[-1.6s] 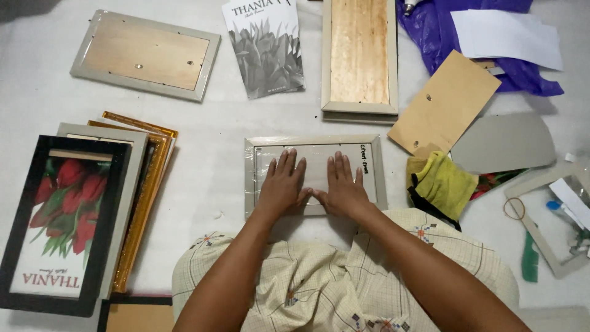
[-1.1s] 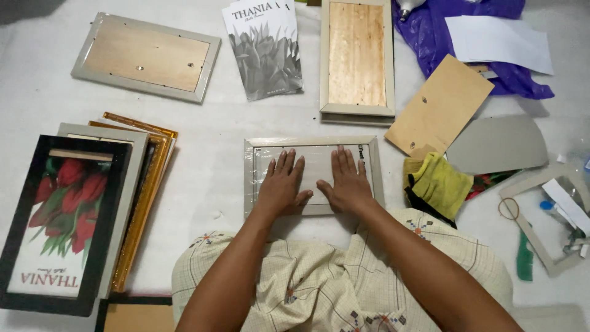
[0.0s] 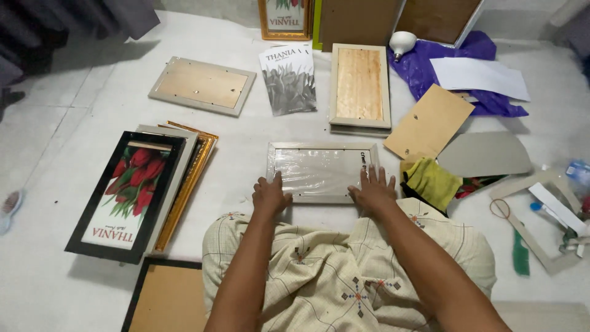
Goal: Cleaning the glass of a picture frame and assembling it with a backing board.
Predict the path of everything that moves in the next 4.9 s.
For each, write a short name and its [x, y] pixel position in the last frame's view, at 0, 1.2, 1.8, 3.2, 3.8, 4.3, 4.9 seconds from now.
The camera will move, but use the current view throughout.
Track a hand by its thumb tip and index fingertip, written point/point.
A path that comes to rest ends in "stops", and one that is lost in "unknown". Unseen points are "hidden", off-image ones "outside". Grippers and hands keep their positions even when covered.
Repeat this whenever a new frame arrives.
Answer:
light grey picture frame: [324, 172] [332, 165] [328, 160] [332, 155] [328, 156] [326, 156] [348, 197]
tan backing board with metal hangers: [430, 124] [430, 124] [430, 124] [447, 119] [457, 120] [447, 99] [291, 152]
left hand: [292, 196]/[278, 175] [301, 189]/[288, 173] [303, 187]/[291, 171] [276, 167]/[248, 154] [274, 168]/[247, 159] [279, 167]/[253, 154] [279, 168]/[278, 173]
right hand: [349, 185]/[363, 171] [342, 178]/[363, 163] [329, 185]/[351, 162] [421, 140]/[416, 143] [446, 142]/[438, 147] [430, 132]/[423, 132] [348, 171]/[351, 178]

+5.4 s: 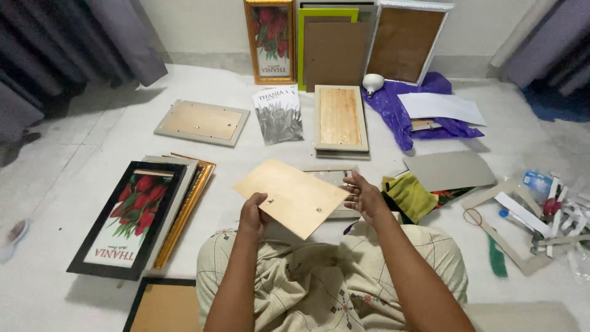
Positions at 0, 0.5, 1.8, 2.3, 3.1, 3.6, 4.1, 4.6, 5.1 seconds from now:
light grey picture frame: [330, 179] [330, 179] [300, 199] [308, 169] [309, 172] [312, 172] [313, 173] [313, 170] [312, 175]
tan backing board with metal hangers: [291, 197] [306, 266] [292, 183] [288, 182] [285, 185] [285, 187] [289, 186] [300, 180] [306, 184]
left hand: [266, 192]/[266, 198] [301, 234]/[291, 232] [250, 178]/[249, 173] [250, 176]/[248, 170] [245, 180]/[240, 173] [250, 182]/[244, 174] [267, 183]/[244, 175] [278, 182]/[253, 177] [272, 191]/[259, 185]
right hand: [353, 172]/[344, 180] [344, 194]/[341, 188] [351, 181]/[359, 179] [341, 185]/[356, 180] [340, 196]/[355, 180] [341, 196]/[355, 178] [343, 197]/[356, 179] [339, 189]/[358, 176] [341, 193]/[362, 177]

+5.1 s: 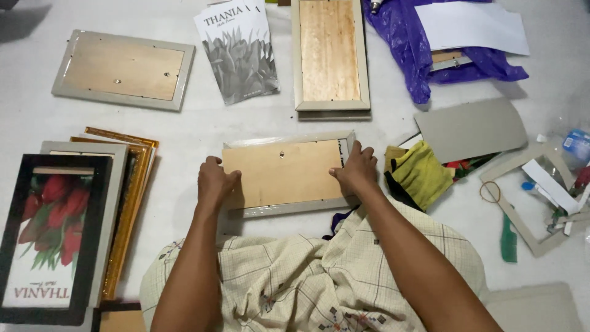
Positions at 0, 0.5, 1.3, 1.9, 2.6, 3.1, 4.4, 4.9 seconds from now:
light grey picture frame: [291, 174] [292, 174] [294, 176] [298, 179] [298, 177] [291, 179] [279, 186] [280, 185]
tan backing board with metal hangers: [283, 173] [292, 174] [294, 175] [298, 178] [298, 176] [291, 179] [279, 185] [280, 184]
left hand: [239, 174]/[220, 165] [235, 176]/[235, 170] [234, 188]/[243, 183] [236, 185]/[237, 183] [241, 185]/[244, 180] [222, 180]/[216, 173] [221, 191]/[221, 186] [223, 193]/[222, 186]
right hand: [330, 171]/[357, 145] [338, 172]/[358, 147] [339, 170]/[358, 145] [342, 168]/[357, 142] [337, 170]/[350, 144] [270, 200]/[289, 170] [223, 213]/[247, 176] [222, 214]/[243, 178]

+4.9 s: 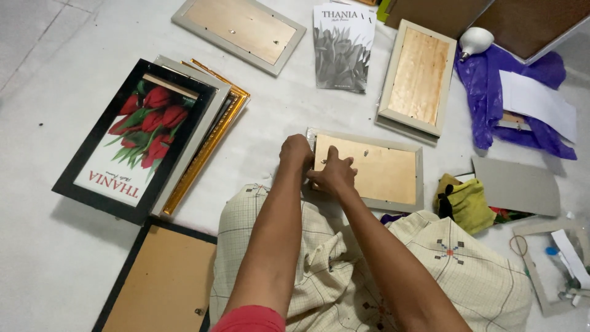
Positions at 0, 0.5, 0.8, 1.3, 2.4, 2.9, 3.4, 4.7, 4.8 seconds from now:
light grey picture frame: [364, 171] [365, 170] [366, 170] [366, 169] [369, 167] [369, 167] [371, 167] [385, 172] [385, 172]
tan backing board with metal hangers: [364, 170] [365, 169] [366, 169] [366, 169] [369, 167] [369, 167] [371, 166] [385, 171] [385, 171]
left hand: [306, 158]/[303, 152] [303, 158]/[301, 151] [303, 157]/[302, 152] [303, 156]/[303, 152] [305, 156]/[305, 152] [306, 157]/[305, 151] [311, 157]/[310, 152] [334, 167]/[316, 150] [333, 167]/[315, 150]
right hand: [307, 174]/[332, 152] [308, 171]/[331, 149] [307, 175]/[332, 148] [311, 171]/[332, 150] [317, 173]/[334, 144] [323, 169]/[333, 145] [377, 212]/[372, 182] [373, 210]/[384, 191] [373, 210]/[384, 192]

